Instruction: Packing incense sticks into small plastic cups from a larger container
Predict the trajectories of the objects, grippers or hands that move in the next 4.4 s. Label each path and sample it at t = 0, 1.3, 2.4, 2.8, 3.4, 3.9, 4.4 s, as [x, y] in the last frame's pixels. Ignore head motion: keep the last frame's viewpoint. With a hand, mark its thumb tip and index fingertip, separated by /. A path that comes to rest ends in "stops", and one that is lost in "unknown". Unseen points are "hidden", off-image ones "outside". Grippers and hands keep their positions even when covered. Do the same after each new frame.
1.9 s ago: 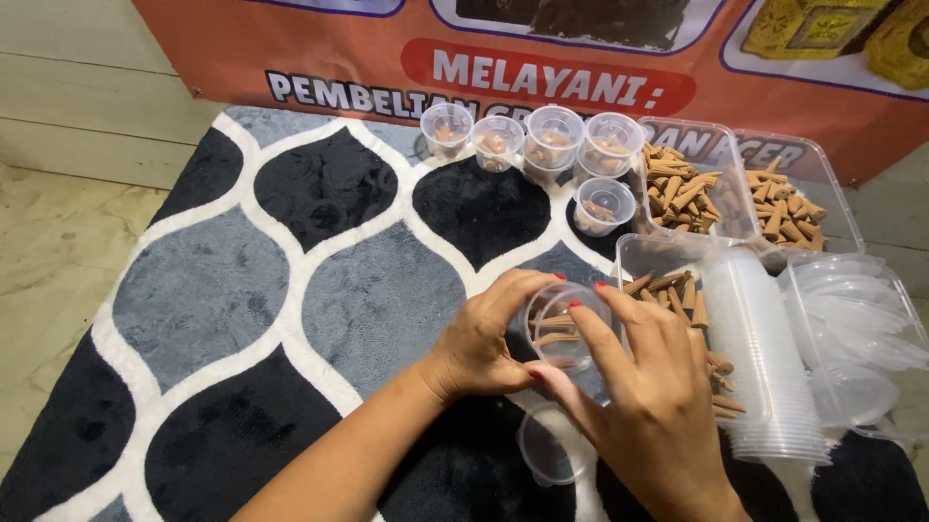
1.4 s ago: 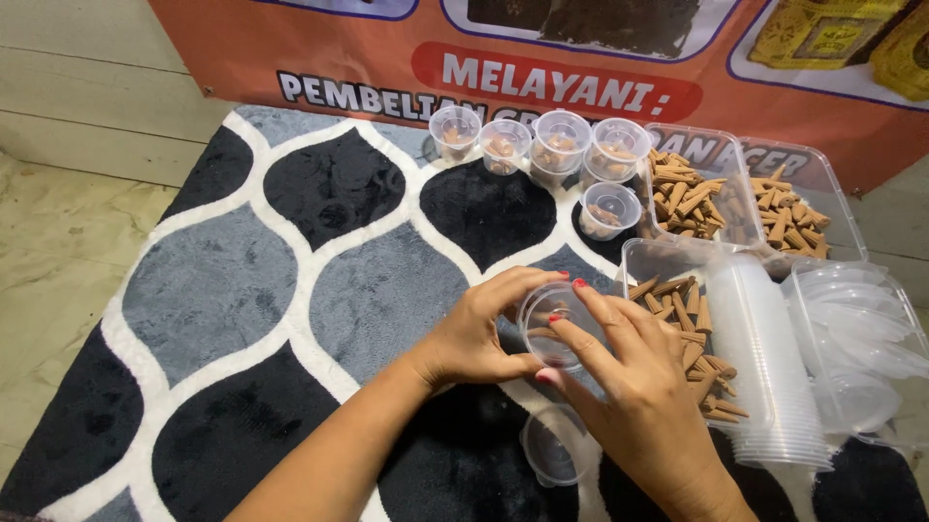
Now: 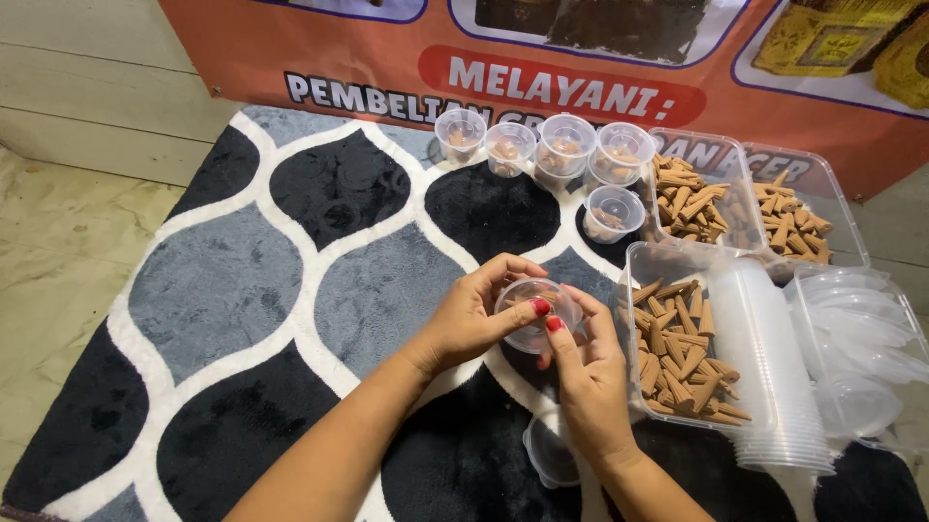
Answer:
left hand: [542, 309]/[542, 280] [544, 309]/[545, 283] [521, 305]/[530, 281] [517, 313]/[523, 281] [514, 299]/[526, 281] [520, 310]/[529, 275] [522, 313]/[526, 277]
right hand: [552, 322]/[558, 291] [552, 323]/[558, 299] [534, 331]/[563, 298] [549, 314]/[566, 306] [544, 318]/[561, 300] [554, 310]/[564, 304] [553, 311]/[568, 299]

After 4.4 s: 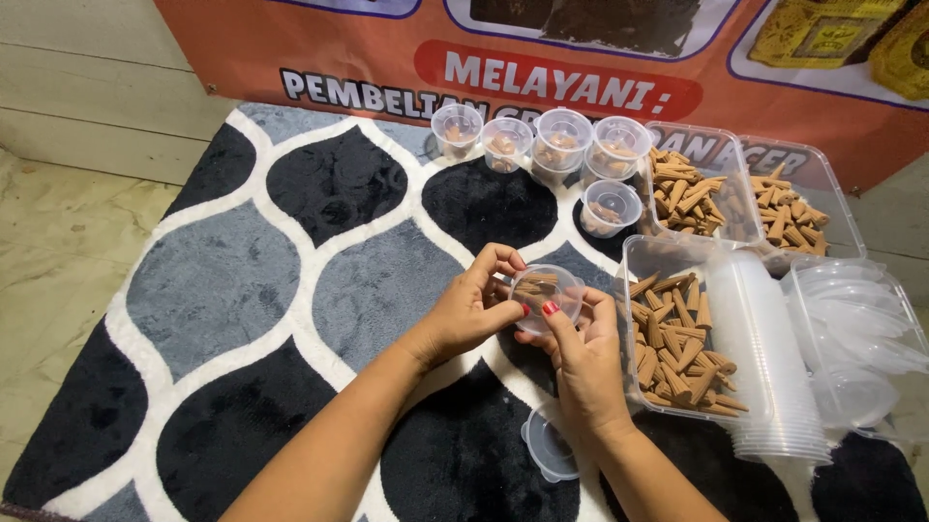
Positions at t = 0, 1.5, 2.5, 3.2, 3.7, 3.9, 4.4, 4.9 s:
left hand: [519, 308]/[523, 272] [518, 305]/[540, 273] [519, 300]/[534, 269] [520, 306]/[540, 273] [540, 313]/[537, 270] [539, 292]/[537, 270] [520, 275]/[515, 267] [513, 269]/[516, 278]
right hand: [550, 305]/[565, 293] [545, 308]/[560, 295] [551, 306]/[564, 288] [536, 314]/[558, 281] [569, 299]/[553, 281] [568, 299]/[551, 278] [536, 313]/[556, 300] [529, 308]/[539, 283]

